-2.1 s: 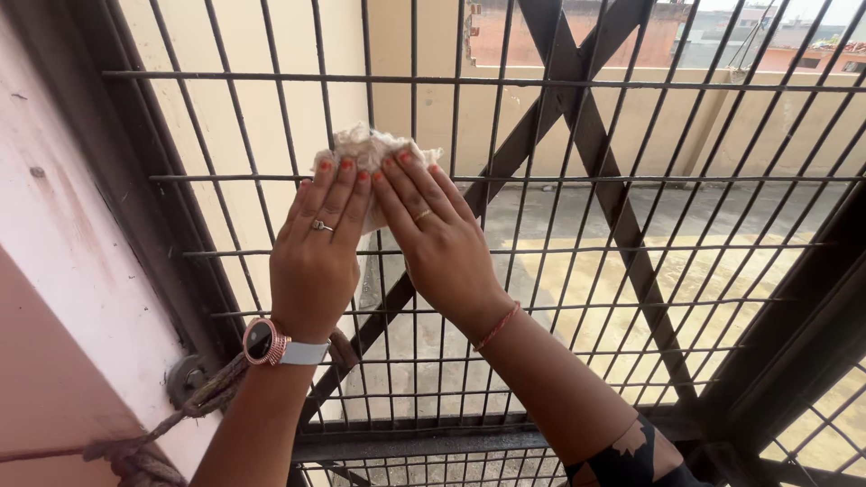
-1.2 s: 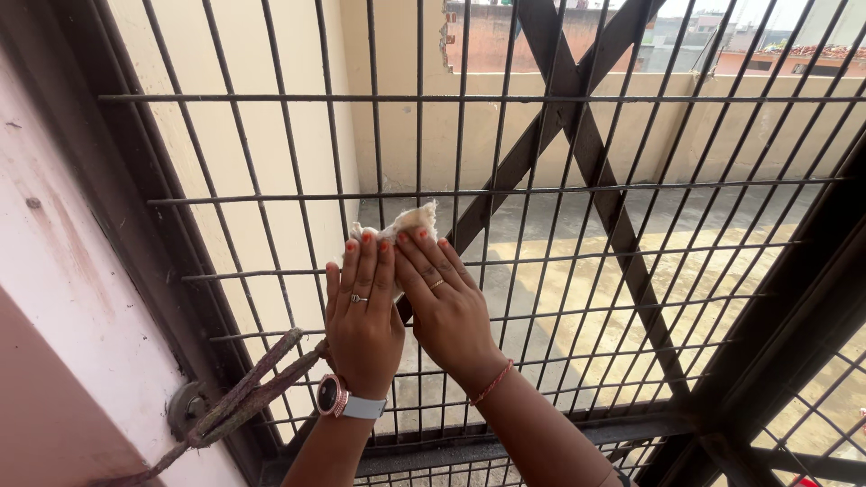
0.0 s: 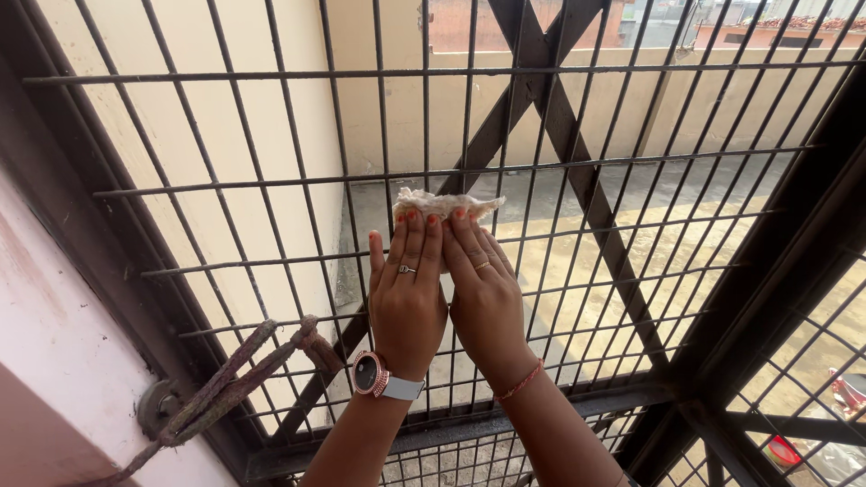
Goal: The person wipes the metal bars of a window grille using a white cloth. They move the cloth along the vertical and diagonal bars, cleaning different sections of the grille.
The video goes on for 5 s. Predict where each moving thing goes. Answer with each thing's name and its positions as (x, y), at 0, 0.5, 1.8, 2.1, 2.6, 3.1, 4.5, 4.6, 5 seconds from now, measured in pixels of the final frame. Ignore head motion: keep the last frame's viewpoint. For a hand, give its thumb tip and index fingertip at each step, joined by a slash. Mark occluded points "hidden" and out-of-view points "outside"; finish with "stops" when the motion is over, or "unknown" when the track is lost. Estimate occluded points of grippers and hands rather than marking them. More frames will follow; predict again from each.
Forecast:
white cloth: (445, 211) (516, 177) (590, 174) (566, 199) (563, 200) (637, 160) (705, 168) (719, 138) (684, 167)
left hand: (430, 262)/(435, 221) (494, 239)/(511, 199) (564, 239)/(579, 196) (552, 253)/(555, 210) (547, 250)/(555, 210) (619, 221)/(637, 180) (694, 225)/(704, 185) (702, 203)/(715, 164) (666, 229)/(673, 191)
right hand: (452, 260)/(442, 224) (548, 230)/(530, 202) (610, 230)/(597, 200) (575, 240)/(560, 209) (572, 247)/(563, 216) (651, 209)/(651, 183) (748, 206)/(730, 186) (746, 188)/(738, 159) (670, 207)/(685, 180)

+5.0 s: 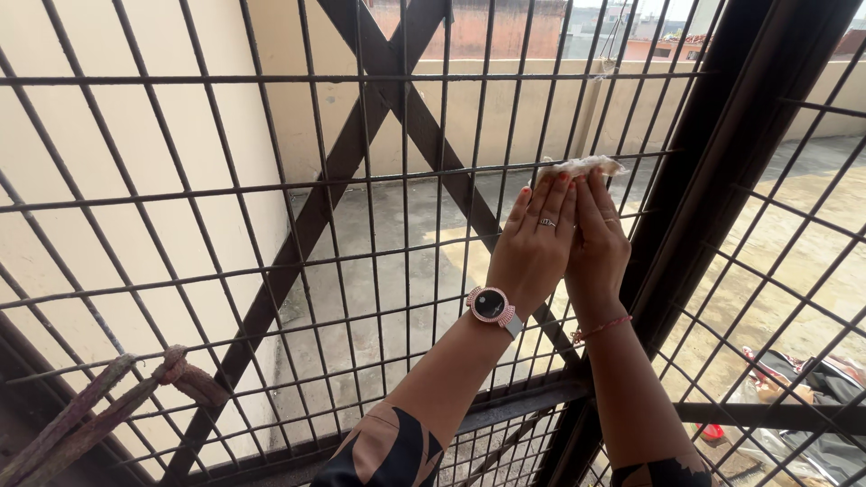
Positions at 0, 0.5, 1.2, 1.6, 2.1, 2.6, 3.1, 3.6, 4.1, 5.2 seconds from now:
white cloth: (579, 170) (592, 181) (578, 234) (567, 246) (532, 262) (509, 238) (493, 270) (448, 262) (442, 274) (378, 258)
left hand: (566, 231)/(570, 194) (603, 233)/(605, 196) (560, 285)/(567, 254) (554, 292)/(563, 261) (528, 303)/(536, 271) (503, 290)/(507, 254) (489, 318)/(494, 281) (447, 317)/(447, 279) (444, 324)/(446, 287) (381, 314)/(378, 274)
right hand: (570, 210)/(581, 183) (638, 211)/(624, 191) (571, 272)/(576, 243) (559, 271)/(569, 247) (557, 286)/(553, 265) (503, 270)/(514, 243) (510, 304)/(503, 276) (450, 295)/(453, 270) (443, 308)/(449, 281) (375, 298)/(382, 268)

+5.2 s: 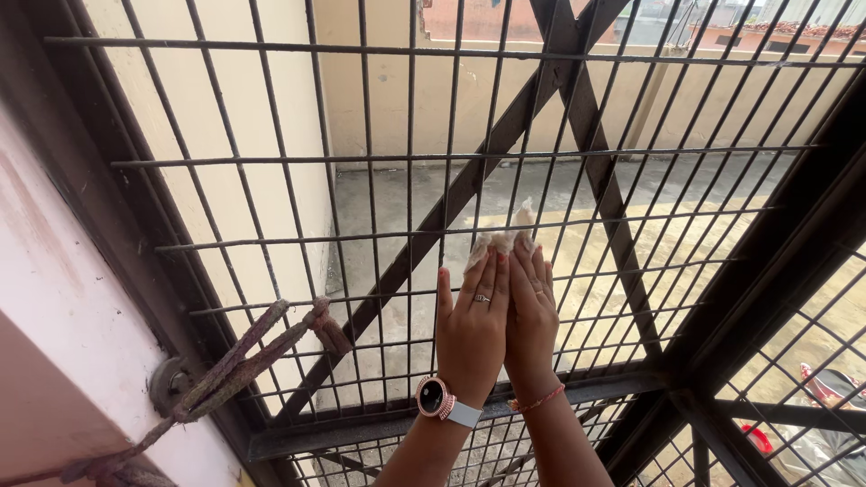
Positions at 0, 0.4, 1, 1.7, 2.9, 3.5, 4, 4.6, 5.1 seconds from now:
white cloth: (503, 242) (498, 261) (456, 250) (393, 247) (340, 270) (356, 324) (396, 333) (395, 337) (460, 313)
left hand: (500, 297)/(504, 257) (487, 315)/(494, 280) (453, 296)/(458, 261) (379, 298)/(388, 260) (331, 315)/(318, 273) (354, 372)/(356, 337) (392, 371)/(392, 341) (394, 378)/(395, 350) (442, 361)/(456, 326)
right hand: (497, 280)/(508, 252) (515, 308)/(511, 280) (476, 277)/(469, 256) (421, 290)/(407, 264) (331, 312)/(324, 281) (377, 367)/(360, 345) (412, 360)/(399, 345) (423, 372)/(405, 354) (481, 349)/(468, 328)

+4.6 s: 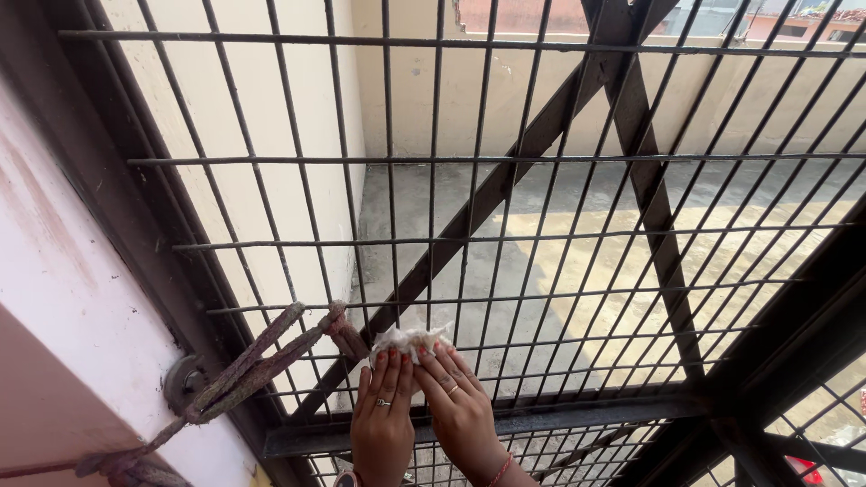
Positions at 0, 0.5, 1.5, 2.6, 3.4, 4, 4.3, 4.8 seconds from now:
white cloth: (409, 344) (477, 323) (525, 313) (593, 308) (577, 322) (626, 306) (627, 316) (677, 309)
left hand: (406, 386)/(408, 357) (456, 371)/(472, 336) (518, 364)/(527, 330) (576, 355)/(590, 322) (566, 367)/(576, 333) (614, 351)/(620, 314) (612, 356)/(620, 319) (665, 351)/(678, 320)
right hand: (435, 382)/(417, 363) (497, 362)/(483, 339) (545, 354)/(538, 335) (599, 348)/(597, 329) (596, 357)/(591, 336) (635, 334)/(635, 317) (632, 347)/(629, 328) (676, 337)/(676, 322)

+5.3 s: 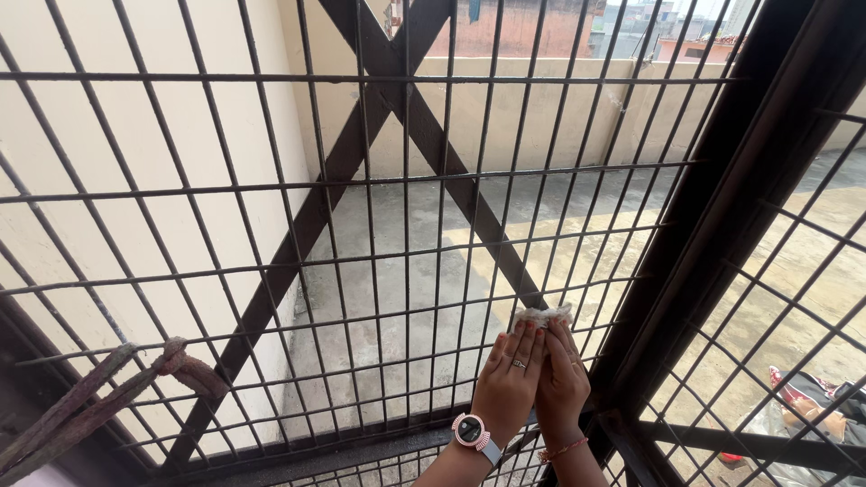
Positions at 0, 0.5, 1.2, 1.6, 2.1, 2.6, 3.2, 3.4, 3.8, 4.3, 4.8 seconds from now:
white cloth: (545, 319) (540, 340) (514, 353) (510, 368) (466, 369) (473, 374) (423, 377) (416, 374) (420, 383) (371, 380) (372, 379)
left hand: (536, 360)/(545, 327) (526, 390)/(534, 358) (504, 390)/(508, 355) (505, 416)/(512, 380) (459, 410)/(465, 373) (466, 401)/(473, 372) (412, 416)/(419, 384) (413, 418)/(418, 386) (415, 412)/(421, 382) (358, 426)/(365, 396) (356, 417)/(362, 382)
right hand: (543, 337)/(546, 324) (542, 375)/(541, 359) (522, 366)/(521, 350) (531, 398)/(525, 377) (478, 388)/(476, 365) (492, 395)/(483, 372) (433, 399)/(426, 378) (441, 403)/(433, 383) (444, 398)/(434, 378) (394, 414)/(386, 392) (390, 396)/(381, 376)

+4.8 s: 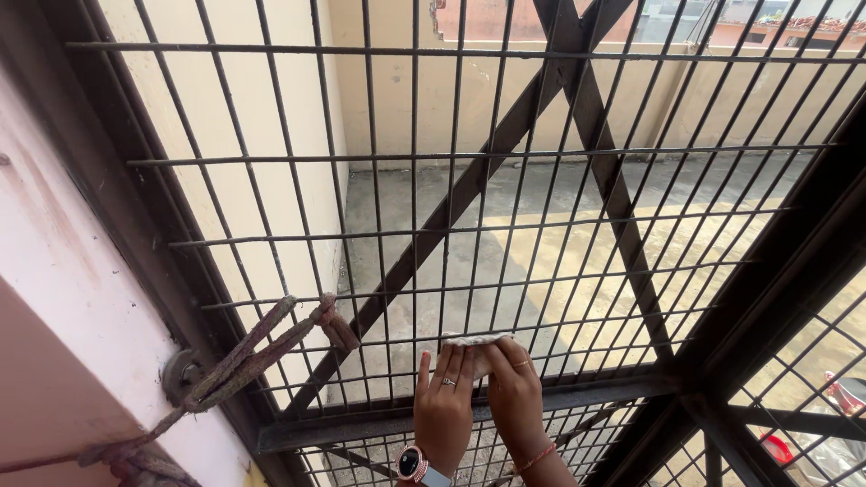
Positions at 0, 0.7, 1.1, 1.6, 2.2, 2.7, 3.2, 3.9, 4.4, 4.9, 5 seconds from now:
white cloth: (476, 348) (437, 360) (428, 365) (403, 384) (373, 370) (389, 403) (390, 391) (459, 356) (476, 377) (552, 124) (563, 107)
left hand: (460, 382)/(467, 351) (415, 393)/(424, 365) (408, 388)/(418, 357) (386, 406)/(392, 379) (356, 395)/(360, 371) (379, 422)/(382, 393) (392, 426)/(389, 392) (450, 388)/(457, 365) (475, 401)/(477, 376) (552, 96)/(565, 66) (545, 123)/(577, 81)
right hand: (494, 364)/(488, 345) (446, 378)/(436, 358) (447, 375)/(441, 350) (426, 393)/(418, 374) (396, 388)/(382, 360) (399, 429)/(394, 411) (408, 419)/(403, 399) (477, 378)/(469, 359) (503, 403)/(499, 379) (558, 140)/(571, 98) (530, 162)/(553, 100)

